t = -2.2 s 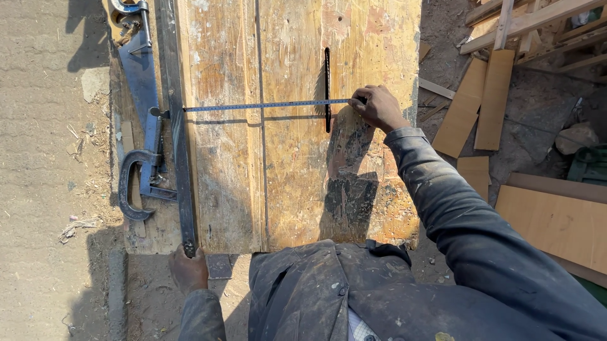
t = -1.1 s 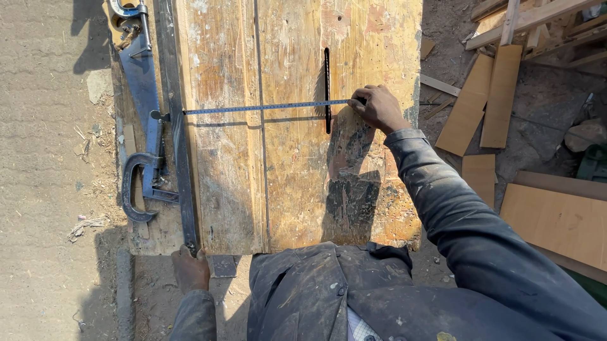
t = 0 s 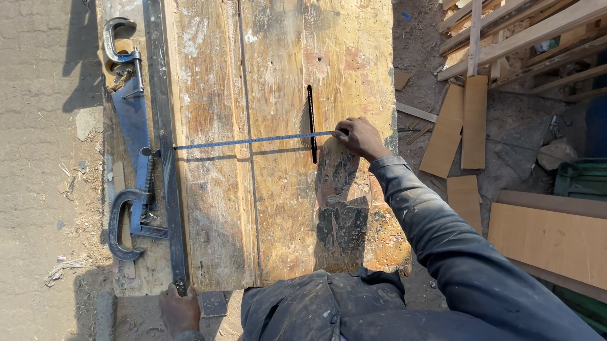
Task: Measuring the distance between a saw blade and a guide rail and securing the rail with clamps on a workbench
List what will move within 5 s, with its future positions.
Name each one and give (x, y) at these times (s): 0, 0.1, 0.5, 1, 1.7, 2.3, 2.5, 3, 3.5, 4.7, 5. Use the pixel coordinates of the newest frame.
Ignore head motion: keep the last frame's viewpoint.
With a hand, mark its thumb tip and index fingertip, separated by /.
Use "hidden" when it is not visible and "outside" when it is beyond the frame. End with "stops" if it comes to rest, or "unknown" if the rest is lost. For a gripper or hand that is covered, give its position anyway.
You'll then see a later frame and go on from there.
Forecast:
black and yellow tape measure: (344, 133) (346, 131) (348, 99) stops
long dark metal guide rail: (167, 144) (167, 145) (170, 148) (171, 151) stops
left hand: (191, 286)/(168, 287) (191, 287)/(169, 287) (192, 279)/(172, 284) (185, 287)/(177, 293) (185, 289)/(177, 295) (185, 288)/(178, 294) (186, 288)/(177, 295) (184, 288)/(176, 296) (195, 275)/(173, 286) stops
right hand: (334, 132)/(338, 133) (335, 130)/(339, 131) (337, 99)/(342, 102) (331, 94)/(337, 98) stops

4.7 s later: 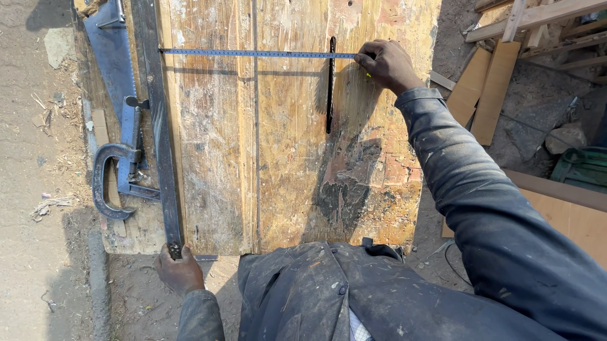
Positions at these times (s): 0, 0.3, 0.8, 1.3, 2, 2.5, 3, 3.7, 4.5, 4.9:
black and yellow tape measure: (369, 60) (368, 60) (368, 59) (368, 60) (368, 59) (368, 59) (368, 59) (369, 109) stops
right hand: (356, 54)/(361, 63) (356, 54)/(361, 62) (356, 55)/(360, 61) (356, 55)/(360, 60) (356, 55)/(360, 60) (356, 55)/(361, 60) (357, 55)/(362, 60) (357, 104)/(362, 108) stops

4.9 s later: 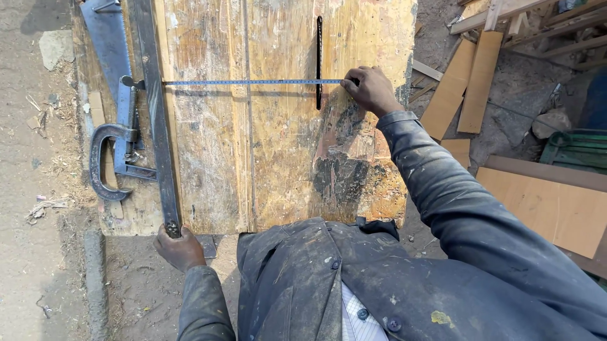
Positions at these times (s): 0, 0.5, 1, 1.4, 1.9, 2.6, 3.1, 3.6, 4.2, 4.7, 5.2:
black and yellow tape measure: (354, 83) (353, 81) (354, 80) (353, 78) (353, 79) (349, 83) (366, 179) (348, 210) (296, 196) stops
large dark C-clamp: (109, 150) (109, 150) (109, 150) (109, 150) (109, 150) (109, 150) (109, 150) (109, 150) (112, 128) (87, 146) (87, 256)
long dark metal guide rail: (156, 93) (156, 93) (154, 94) (153, 94) (155, 93) (148, 96) (138, 98) (127, 98) stops
left hand: (184, 229)/(163, 226) (184, 228)/(163, 227) (184, 228)/(164, 228) (184, 227)/(164, 227) (184, 227)/(164, 227) (185, 228)/(166, 226) (194, 232)/(159, 234) (152, 189)/(134, 183) (116, 128)/(97, 119) (142, 140)/(122, 138) (93, 199)/(84, 190)
right hand: (343, 82)/(346, 83) (342, 78)/(347, 82) (342, 77)/(347, 80) (341, 76)/(347, 79) (341, 76)/(347, 80) (338, 79)/(341, 80) (352, 167)/(354, 173) (335, 203)/(344, 206) (292, 244)/(317, 230) outside outside

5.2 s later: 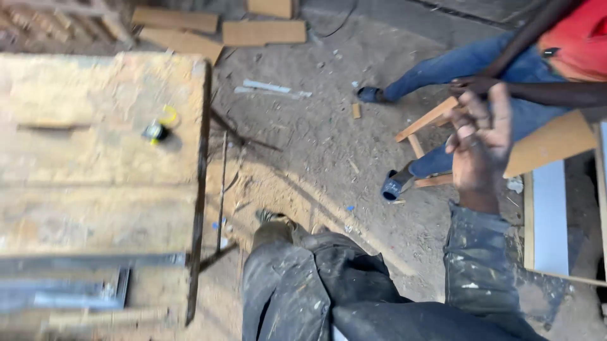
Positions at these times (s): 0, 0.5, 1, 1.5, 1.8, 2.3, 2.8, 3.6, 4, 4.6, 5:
large dark C-clamp: (181, 322) (283, 330) outside (234, 298) (255, 258) (221, 245) (191, 236) (192, 234) (195, 245) (186, 250) (168, 259)
left hand: (120, 304)/(117, 313) outside outside (202, 278)/(208, 282) (241, 246)/(243, 247) (231, 258)/(239, 250) (185, 265)/(188, 258) (164, 261)/(162, 253) (164, 261)/(164, 253) (167, 259)/(169, 253) (182, 262)/(188, 254)
right hand: (462, 127)/(499, 89) (310, 329)/(310, 315) outside (272, 325)/(275, 314) (275, 270)/(283, 264) (229, 252)/(238, 248) (193, 242)/(205, 235) (189, 238)/(199, 235) (194, 247)/(202, 246) (189, 254)/(194, 252) (187, 264)/(192, 258)

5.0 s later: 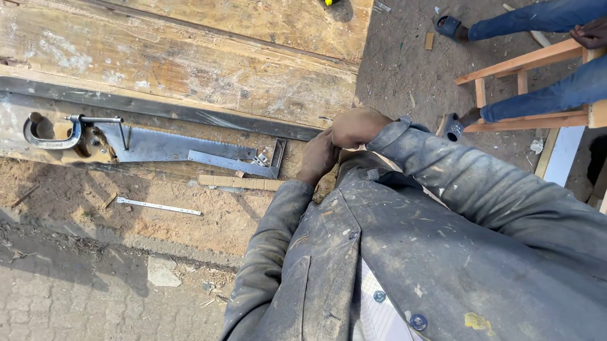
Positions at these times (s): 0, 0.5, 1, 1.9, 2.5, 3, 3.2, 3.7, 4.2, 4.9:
large dark C-clamp: (341, 136) (346, 139) (353, 141) (345, 140) (351, 138) (352, 141) (355, 140) (346, 142) stops
right hand: (342, 147)/(347, 143) (345, 130)/(350, 132) (350, 153)/(354, 135) (340, 132)/(345, 129) (346, 145)/(359, 133) (362, 122)/(361, 152) (354, 160)/(355, 127) (352, 118)/(365, 145) (352, 159)/(354, 134) (361, 120)/(347, 133)

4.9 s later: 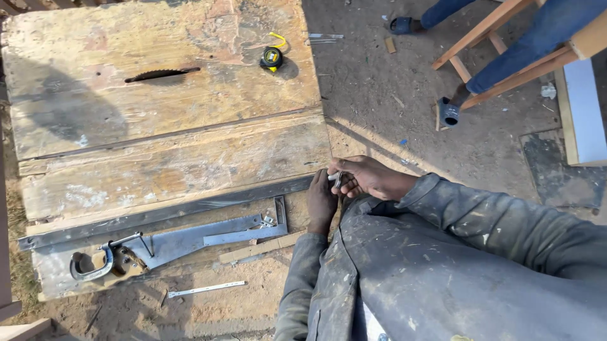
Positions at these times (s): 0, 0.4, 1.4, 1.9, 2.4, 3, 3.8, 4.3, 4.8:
right hand: (332, 161)/(328, 173) (324, 152)/(310, 149) (310, 133)/(300, 126) (320, 122)/(313, 78) (342, 190)/(340, 176) (336, 165)/(355, 184) (326, 170)/(343, 179) (338, 169)/(334, 167) (338, 190)/(349, 176)

